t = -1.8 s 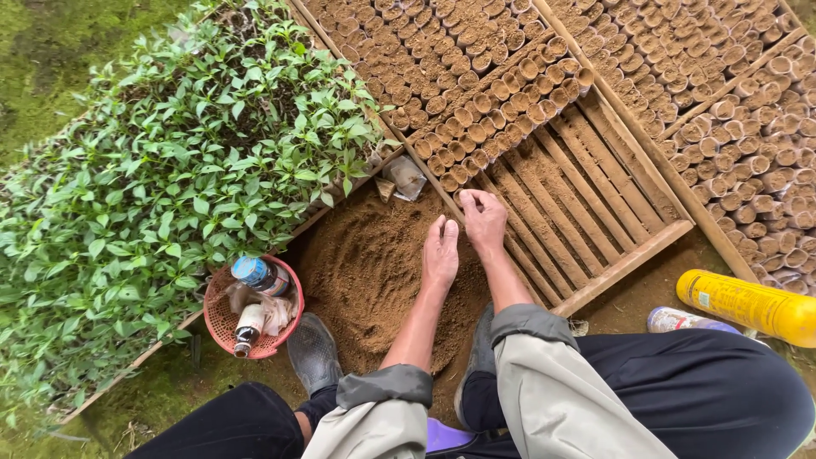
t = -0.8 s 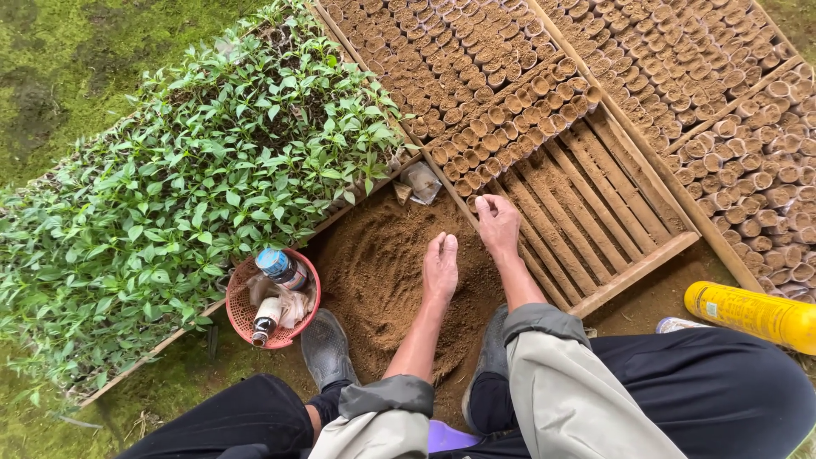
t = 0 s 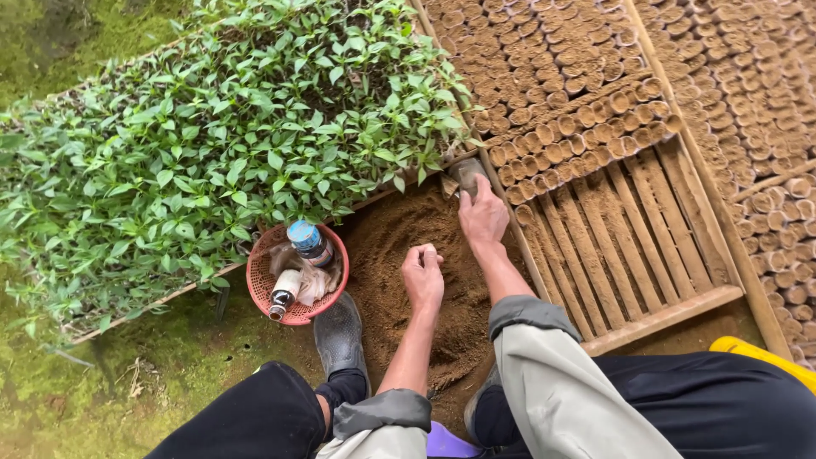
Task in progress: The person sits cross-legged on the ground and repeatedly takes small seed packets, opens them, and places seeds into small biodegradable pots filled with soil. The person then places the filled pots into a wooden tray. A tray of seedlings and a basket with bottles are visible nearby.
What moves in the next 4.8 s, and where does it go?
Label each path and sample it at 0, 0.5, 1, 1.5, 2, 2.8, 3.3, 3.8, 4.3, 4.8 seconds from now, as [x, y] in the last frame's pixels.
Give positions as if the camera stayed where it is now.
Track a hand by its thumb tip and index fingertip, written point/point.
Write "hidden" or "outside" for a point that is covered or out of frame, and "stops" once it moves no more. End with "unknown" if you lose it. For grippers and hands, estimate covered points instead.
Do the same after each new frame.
small plastic seedling bag: hidden [475, 170] [475, 196] [440, 258] [425, 276] [400, 266] [407, 264] [403, 267] [415, 271] [415, 275]
left hand: [431, 252]/[437, 251] [420, 256]/[425, 254] [430, 263]/[432, 259] [441, 276]/[427, 258] [413, 278]/[418, 280] [393, 275]/[397, 274] [401, 274]/[402, 272] [399, 275]/[401, 274] [413, 279]/[413, 282] [413, 280]/[416, 280]
right hand: [464, 194]/[475, 178] [473, 177]/[474, 172] [488, 188]/[482, 198] [449, 243]/[449, 257] [437, 263]/[441, 277] [470, 246]/[463, 254] [469, 215]/[465, 227] [435, 295]/[442, 296] [420, 273]/[426, 275] [424, 271]/[428, 274]

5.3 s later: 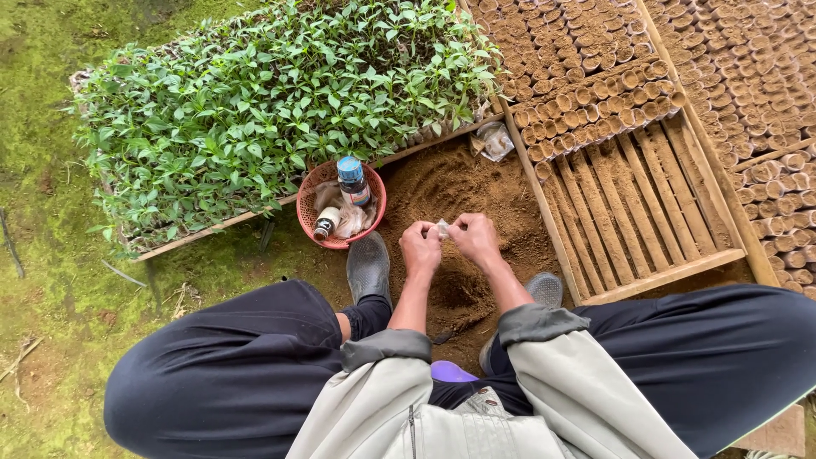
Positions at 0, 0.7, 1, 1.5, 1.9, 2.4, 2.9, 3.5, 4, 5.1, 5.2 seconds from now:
small plastic seedling bag: [442, 229] [440, 229] [438, 227] [437, 227] [438, 228] [438, 230] [436, 237] [431, 225] [430, 222] [420, 216] [420, 217]
left hand: [434, 231]/[438, 231] [434, 233]/[437, 233] [436, 232]/[438, 232] [438, 232]/[440, 232] [437, 232]/[441, 231] [437, 230]/[441, 229] [430, 230]/[432, 230] [423, 217]/[420, 208] [423, 217]/[420, 211] [406, 211]/[415, 207] [405, 209]/[414, 206]
right hand: [450, 233]/[450, 234] [450, 226]/[445, 220] [451, 227]/[444, 221] [452, 226]/[444, 220] [452, 230]/[443, 225] [450, 235]/[448, 233] [444, 241]/[443, 239] [440, 235]/[434, 220] [432, 239]/[432, 236] [436, 265]/[440, 257] [440, 259]/[436, 254]

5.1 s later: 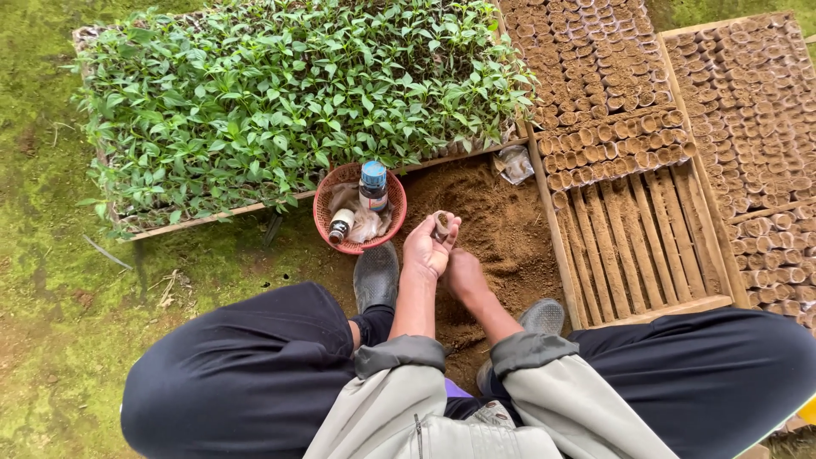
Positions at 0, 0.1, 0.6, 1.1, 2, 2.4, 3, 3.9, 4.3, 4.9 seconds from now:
right hand: [444, 273]/[449, 265] [449, 267]/[446, 262] [466, 217]/[463, 209] [465, 219]/[457, 212] [456, 236]/[452, 222] [461, 234]/[455, 225] [453, 253]/[457, 252] [458, 221]/[453, 213] [449, 225]/[441, 218] [438, 226]/[450, 216]

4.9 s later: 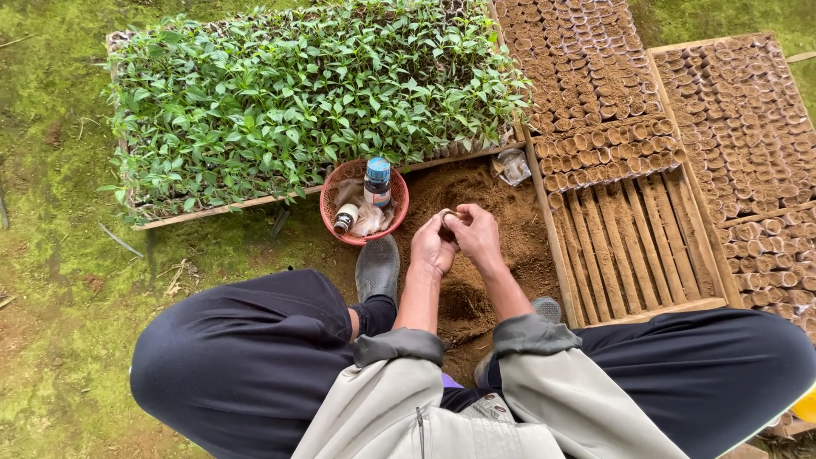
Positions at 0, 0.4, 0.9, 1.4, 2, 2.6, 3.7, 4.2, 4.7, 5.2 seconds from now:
small plastic seedling bag: [447, 226] [438, 218] [441, 218] [447, 220] [448, 219] [458, 218] [594, 193] [576, 194] [568, 186] [568, 186]
left hand: [439, 211]/[447, 208] [423, 212]/[433, 209] [427, 209]/[433, 205] [434, 216]/[439, 204] [438, 211]/[447, 202] [441, 213]/[452, 203] [556, 218]/[543, 207] [569, 209]/[551, 198] [529, 216]/[524, 212] [469, 204]/[470, 204]
right hand: [444, 221]/[455, 211] [444, 267]/[451, 258] [460, 239]/[459, 232] [456, 211]/[452, 204] [444, 213]/[459, 211] [459, 216]/[465, 213] [598, 195]/[596, 194] [574, 192]/[574, 191] [585, 197]/[585, 195] [516, 188]/[514, 188]

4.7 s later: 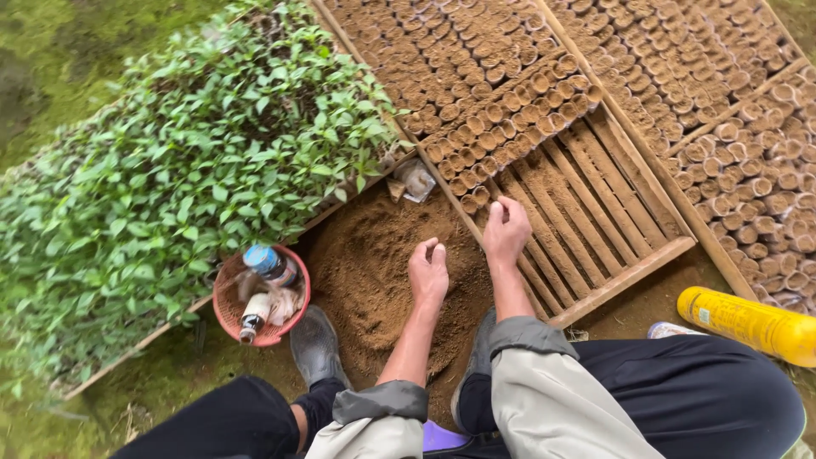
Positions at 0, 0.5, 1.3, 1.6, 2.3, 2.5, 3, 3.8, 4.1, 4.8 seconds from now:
small plastic seedling bag: hidden hidden hidden hidden hidden [410, 184] [418, 181] [388, 255] [375, 270] [372, 271]
left hand: [441, 249]/[438, 241] [364, 273]/[368, 268] [354, 280]/[359, 274] [359, 282]/[363, 275] [374, 275]/[377, 268] [384, 265]/[388, 261] [396, 229]/[399, 225] [385, 255]/[379, 247] [374, 271]/[363, 259] [378, 287]/[365, 274]
right hand: [495, 204]/[496, 199] [420, 217]/[420, 217] [414, 187]/[416, 186] [416, 190]/[418, 185] [420, 189]/[419, 189] [420, 195]/[417, 185] [426, 189]/[422, 191] [392, 252]/[391, 259] [376, 274]/[378, 269] [379, 277]/[381, 273]

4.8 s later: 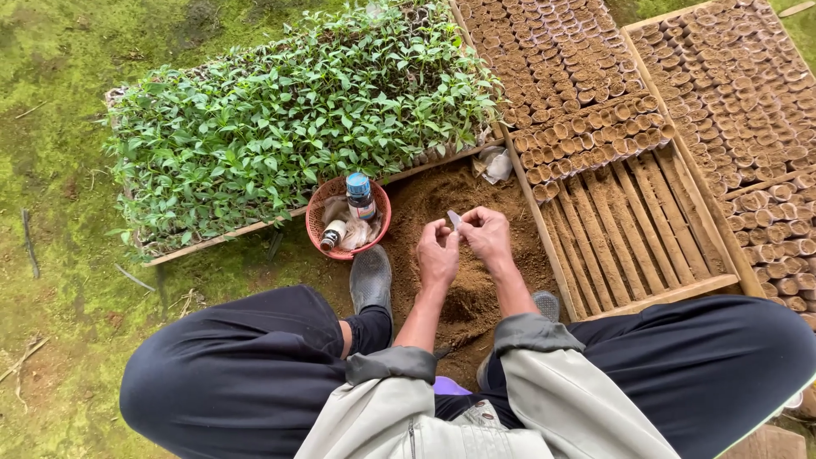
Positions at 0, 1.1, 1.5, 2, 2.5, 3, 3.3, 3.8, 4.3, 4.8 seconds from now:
small plastic seedling bag: [454, 221] [449, 225] [451, 232] [434, 231] [427, 226] [435, 228] [448, 229] stops
left hand: [456, 235]/[446, 222] [450, 233]/[447, 234] [447, 235]/[450, 236] [428, 233]/[431, 237] [421, 230]/[423, 230] [426, 231]/[430, 233] [444, 235]/[445, 238] stops
right hand: [459, 226]/[461, 223] [455, 230]/[455, 229] [456, 230]/[456, 229] [453, 223]/[459, 217] [429, 263]/[428, 247] [448, 239]/[450, 237] [450, 233]/[455, 230] [462, 223]/[459, 222] [458, 227]/[452, 223] [460, 232]/[451, 220]

